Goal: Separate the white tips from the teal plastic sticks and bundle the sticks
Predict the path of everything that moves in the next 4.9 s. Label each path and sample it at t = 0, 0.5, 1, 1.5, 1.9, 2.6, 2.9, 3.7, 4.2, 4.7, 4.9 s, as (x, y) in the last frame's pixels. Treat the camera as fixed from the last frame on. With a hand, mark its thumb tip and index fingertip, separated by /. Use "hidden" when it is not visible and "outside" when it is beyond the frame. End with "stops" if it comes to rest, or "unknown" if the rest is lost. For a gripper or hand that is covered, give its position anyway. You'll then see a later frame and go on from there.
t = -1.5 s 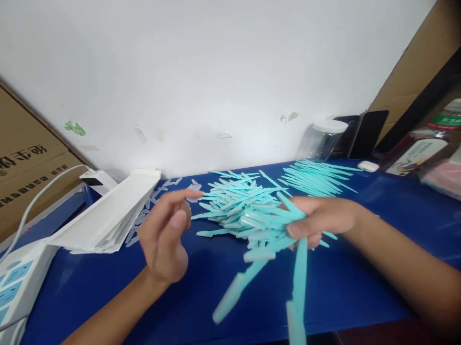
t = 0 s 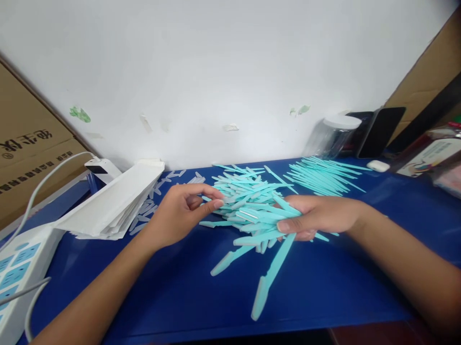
bunch of teal plastic sticks: (270, 228) (268, 228) (268, 229) (268, 227) (266, 234) (263, 241) (267, 238) (268, 237) (268, 237) (269, 227) (268, 225)
translucent white tip: hidden hidden hidden hidden hidden hidden hidden (202, 226) (216, 208) (233, 206) (234, 206)
translucent white tip: (208, 199) (237, 204) (239, 205) (238, 206) (242, 215) hidden hidden hidden hidden hidden hidden
left hand: (223, 202)/(220, 203) (231, 205)/(233, 202) (229, 207)/(234, 206) (230, 207)/(230, 205) (236, 215)/(235, 211) (229, 205)/(232, 204) (200, 190)/(206, 190) (212, 241)/(206, 235) (224, 210)/(223, 206) (229, 204)/(223, 203) (230, 205)/(224, 204)
right hand: (284, 234)/(286, 241) (281, 236)/(297, 237) (279, 236)/(297, 237) (280, 235)/(296, 237) (276, 242)/(293, 244) (269, 249)/(292, 249) (275, 248)/(289, 241) (280, 249)/(293, 233) (278, 244)/(290, 240) (281, 240)/(295, 236) (280, 238)/(301, 235)

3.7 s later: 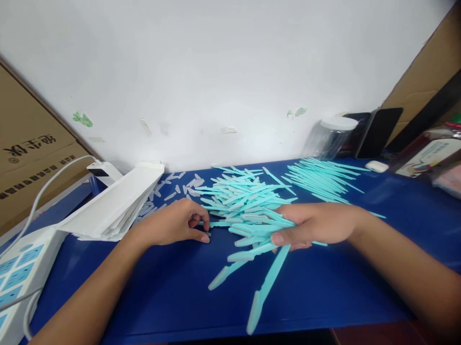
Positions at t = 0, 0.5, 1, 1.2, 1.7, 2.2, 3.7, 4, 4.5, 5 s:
bunch of teal plastic sticks: (265, 238) (265, 238) (265, 228) (265, 226) (266, 224) (266, 224) (262, 226) (260, 227) (258, 224) (258, 215)
translucent white tip: (201, 227) (214, 209) (230, 207) (232, 207) (231, 207) (230, 207) (239, 215) (239, 215) hidden hidden
left hand: (211, 241)/(205, 235) (221, 211)/(221, 207) (226, 205)/(220, 204) (227, 206)/(222, 206) (227, 206)/(222, 208) (224, 211)/(218, 209) (232, 216)/(232, 212) (232, 217)/(231, 211) (222, 201)/(225, 198) (200, 195)/(207, 180)
right hand: (275, 250)/(290, 234) (273, 244)/(287, 241) (276, 241)/(292, 236) (276, 238)/(297, 235) (278, 237)/(299, 235) (277, 234)/(296, 236) (273, 235)/(284, 241) (268, 238)/(267, 243) (264, 234)/(288, 231) (269, 224)/(293, 227)

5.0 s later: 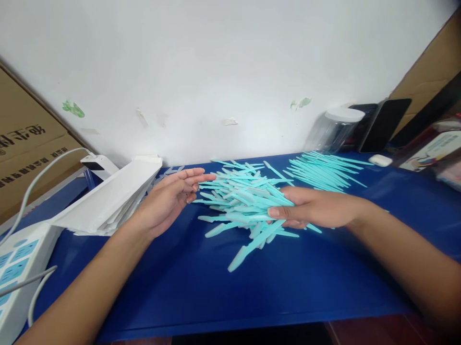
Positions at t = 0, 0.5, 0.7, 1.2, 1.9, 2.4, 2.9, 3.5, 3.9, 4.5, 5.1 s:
bunch of teal plastic sticks: (259, 210) (261, 210) (262, 211) (261, 210) (262, 209) (262, 213) (262, 214) (257, 217) (267, 212) (276, 208) (281, 207)
translucent white tip: hidden hidden hidden hidden (221, 194) (226, 198) (229, 201) (235, 203) (230, 216) (224, 236) (228, 233)
left hand: (199, 190)/(205, 174) (213, 192)/(220, 186) (207, 180)/(211, 196) (214, 191)/(225, 187) (219, 194)/(226, 193) (222, 195)/(221, 198) (225, 201)/(227, 202) (233, 202)/(232, 201) (200, 194)/(214, 179) (225, 206)/(226, 202) (234, 235)/(233, 241)
right hand: (271, 220)/(295, 223) (276, 218)/(292, 222) (278, 218)/(295, 222) (276, 218)/(293, 220) (277, 221)/(294, 221) (272, 225)/(293, 220) (272, 226)/(294, 226) (264, 228)/(286, 225) (277, 219)/(279, 228) (286, 215)/(288, 224) (290, 216)/(291, 225)

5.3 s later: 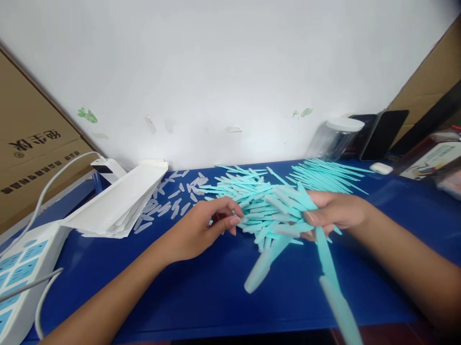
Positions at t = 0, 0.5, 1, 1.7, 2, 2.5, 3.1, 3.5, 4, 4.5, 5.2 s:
bunch of teal plastic sticks: (297, 215) (298, 217) (277, 216) (274, 199) (271, 200) (264, 224) (264, 242) (265, 243) (266, 255) (266, 262) (269, 244)
translucent white tip: (240, 219) (229, 198) (228, 198) (209, 179) (208, 177) (225, 190) (250, 214) (250, 213) (260, 231) (263, 237) hidden
left hand: (239, 219)/(244, 219) (234, 198)/(233, 205) (233, 198)/(232, 197) (217, 180)/(220, 183) (214, 178)/(216, 180) (225, 189)/(222, 186) (245, 210)/(243, 204) (244, 211)/(241, 205) (260, 230)/(253, 224) (266, 239)/(262, 238) (191, 207)/(187, 205)
right hand: (310, 223)/(305, 231) (313, 224)/(307, 231) (290, 221)/(292, 233) (278, 198)/(289, 211) (277, 204)/(292, 215) (273, 233)/(295, 239) (272, 252)/(284, 265) (272, 253)/(294, 267) (270, 263)/(287, 283) (269, 270)/(281, 287) (276, 255)/(286, 267)

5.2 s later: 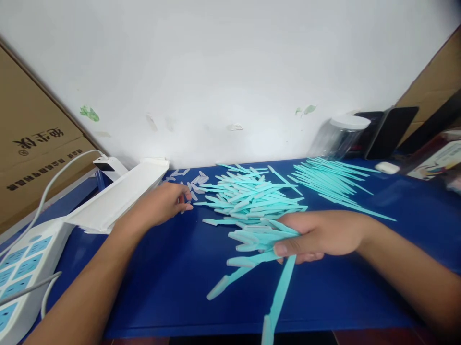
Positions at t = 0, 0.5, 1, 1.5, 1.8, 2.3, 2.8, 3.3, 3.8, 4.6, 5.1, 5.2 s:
bunch of teal plastic sticks: (269, 244) (267, 243) (265, 243) (265, 243) (265, 243) (264, 244) (256, 250) (259, 232) (261, 225) stops
translucent white tip: (189, 202) (221, 193) (256, 221) (256, 219) (257, 221) (257, 221) (265, 231) hidden hidden hidden hidden hidden
left hand: (192, 206)/(188, 203) (225, 196)/(225, 194) (251, 220)/(249, 216) (250, 219)/(250, 216) (251, 222)/(253, 218) (253, 216)/(251, 221) (265, 226)/(263, 227) (227, 185)/(236, 191) (244, 208)/(232, 226) (188, 204)/(189, 199) (199, 197)/(198, 199) (198, 197)/(197, 200)
right hand: (276, 256)/(286, 267) (272, 254)/(284, 266) (269, 254)/(280, 268) (269, 254)/(281, 267) (267, 253)/(280, 269) (267, 254)/(286, 268) (256, 258)/(268, 273) (265, 246)/(277, 251) (269, 238)/(276, 241) (271, 238)/(289, 227) (270, 241)/(287, 231) (271, 241)/(291, 229)

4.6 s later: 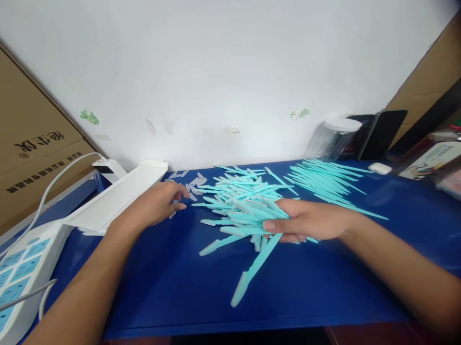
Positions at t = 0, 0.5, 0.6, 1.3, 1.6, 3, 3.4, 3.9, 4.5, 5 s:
bunch of teal plastic sticks: (259, 222) (258, 223) (258, 223) (259, 220) (259, 218) (268, 222) (266, 220) (263, 219) (259, 210) (259, 210)
translucent white tip: hidden hidden hidden hidden hidden hidden (240, 167) (221, 158) (228, 198) (227, 196)
left hand: (185, 205)/(187, 200) (196, 198)/(196, 200) (196, 198)/(194, 200) (195, 173)/(197, 175) (207, 187)/(208, 189) (240, 171)/(242, 171) (243, 174)/(240, 172) (238, 160)/(238, 160) (224, 199)/(222, 195) (221, 198)/(220, 194)
right hand: (264, 236)/(282, 226) (263, 239)/(281, 230) (264, 238)/(285, 228) (266, 235)/(287, 223) (267, 234)/(287, 224) (281, 238)/(298, 242) (278, 236)/(296, 241) (276, 231)/(284, 238) (269, 219)/(289, 220) (269, 218)/(290, 221)

